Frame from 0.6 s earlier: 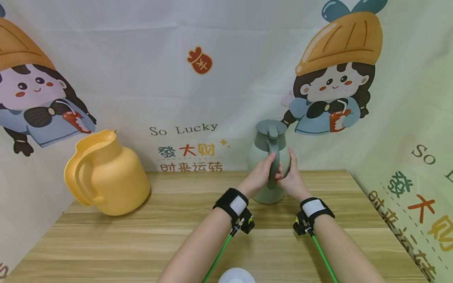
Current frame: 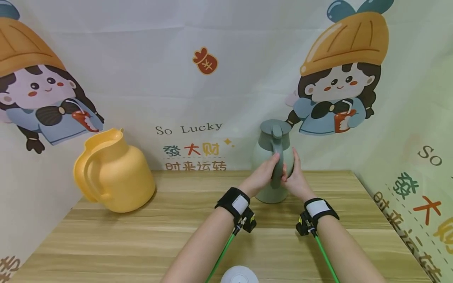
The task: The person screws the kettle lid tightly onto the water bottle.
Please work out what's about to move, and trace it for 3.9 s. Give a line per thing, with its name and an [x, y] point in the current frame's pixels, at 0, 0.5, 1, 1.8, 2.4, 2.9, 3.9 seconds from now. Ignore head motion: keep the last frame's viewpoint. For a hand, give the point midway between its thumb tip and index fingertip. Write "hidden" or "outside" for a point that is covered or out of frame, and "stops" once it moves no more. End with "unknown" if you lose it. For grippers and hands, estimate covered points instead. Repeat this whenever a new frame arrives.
left hand: [273, 162] [274, 160] [267, 172] [221, 200] [179, 176] [153, 160] [121, 155]
right hand: [278, 161] [277, 162] [277, 181] [259, 217] [238, 233] [227, 246] [219, 266]

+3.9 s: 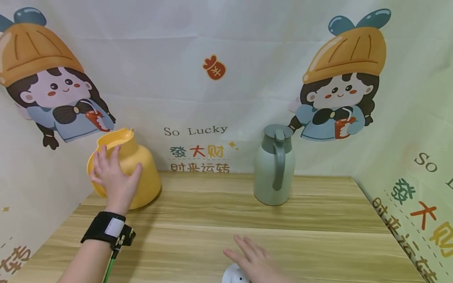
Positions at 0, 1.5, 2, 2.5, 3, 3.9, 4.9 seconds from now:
yellow thermos jug: [126, 170] [127, 170] [127, 170] [127, 171] [128, 172] [156, 167] [183, 180]
yellow and white screw lid: [234, 276] [234, 276] [234, 276] [234, 276] [243, 273] [267, 245] [297, 215]
left hand: [132, 153] [110, 160] [108, 161] [109, 160] [111, 160] [136, 157] [157, 174]
right hand: [222, 261] [220, 263] [221, 264] [224, 268] [230, 264] [252, 235] [285, 207]

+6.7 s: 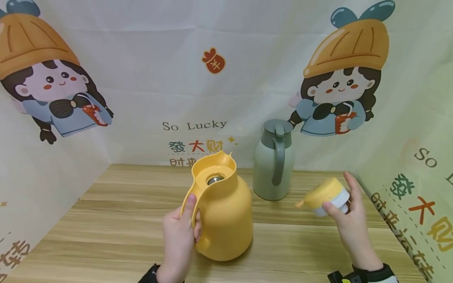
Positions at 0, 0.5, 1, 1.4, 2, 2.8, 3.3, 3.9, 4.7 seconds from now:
yellow thermos jug: [221, 210] [230, 215] [238, 217] [240, 219] [245, 221] stops
yellow and white screw lid: [328, 197] [330, 197] [329, 198] [329, 198] [327, 198] [324, 196] [315, 185] [299, 167] [267, 161]
left hand: [193, 203] [204, 212] [218, 216] [225, 219] [235, 224] [248, 229] stops
right hand: [321, 182] [321, 182] [321, 183] [319, 184] [318, 186] [319, 187] [305, 175] [292, 161] [258, 158]

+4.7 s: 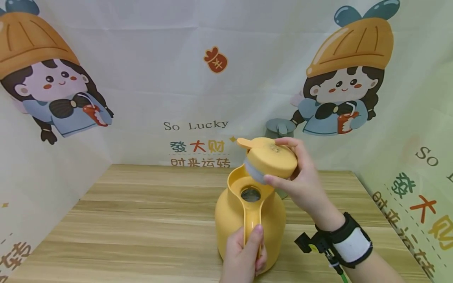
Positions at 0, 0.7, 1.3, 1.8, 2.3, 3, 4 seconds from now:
yellow and white screw lid: [270, 161] [254, 174] [252, 179] stops
right hand: [261, 158] [242, 170] [239, 177] stops

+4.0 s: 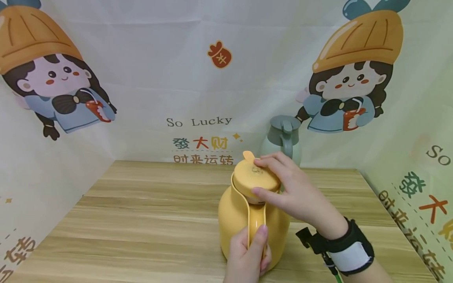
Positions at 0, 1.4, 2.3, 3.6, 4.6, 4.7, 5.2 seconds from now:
right hand: [245, 174] [238, 170] [233, 176] [233, 166] [230, 174] [229, 173] [229, 168]

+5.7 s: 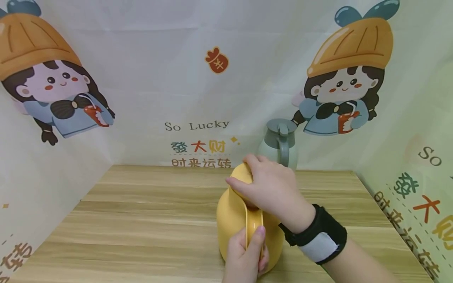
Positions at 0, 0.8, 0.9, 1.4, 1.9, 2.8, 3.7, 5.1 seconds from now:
right hand: [230, 169] [236, 161] [238, 160] [234, 170] [235, 176] [233, 172] [234, 167] [233, 175]

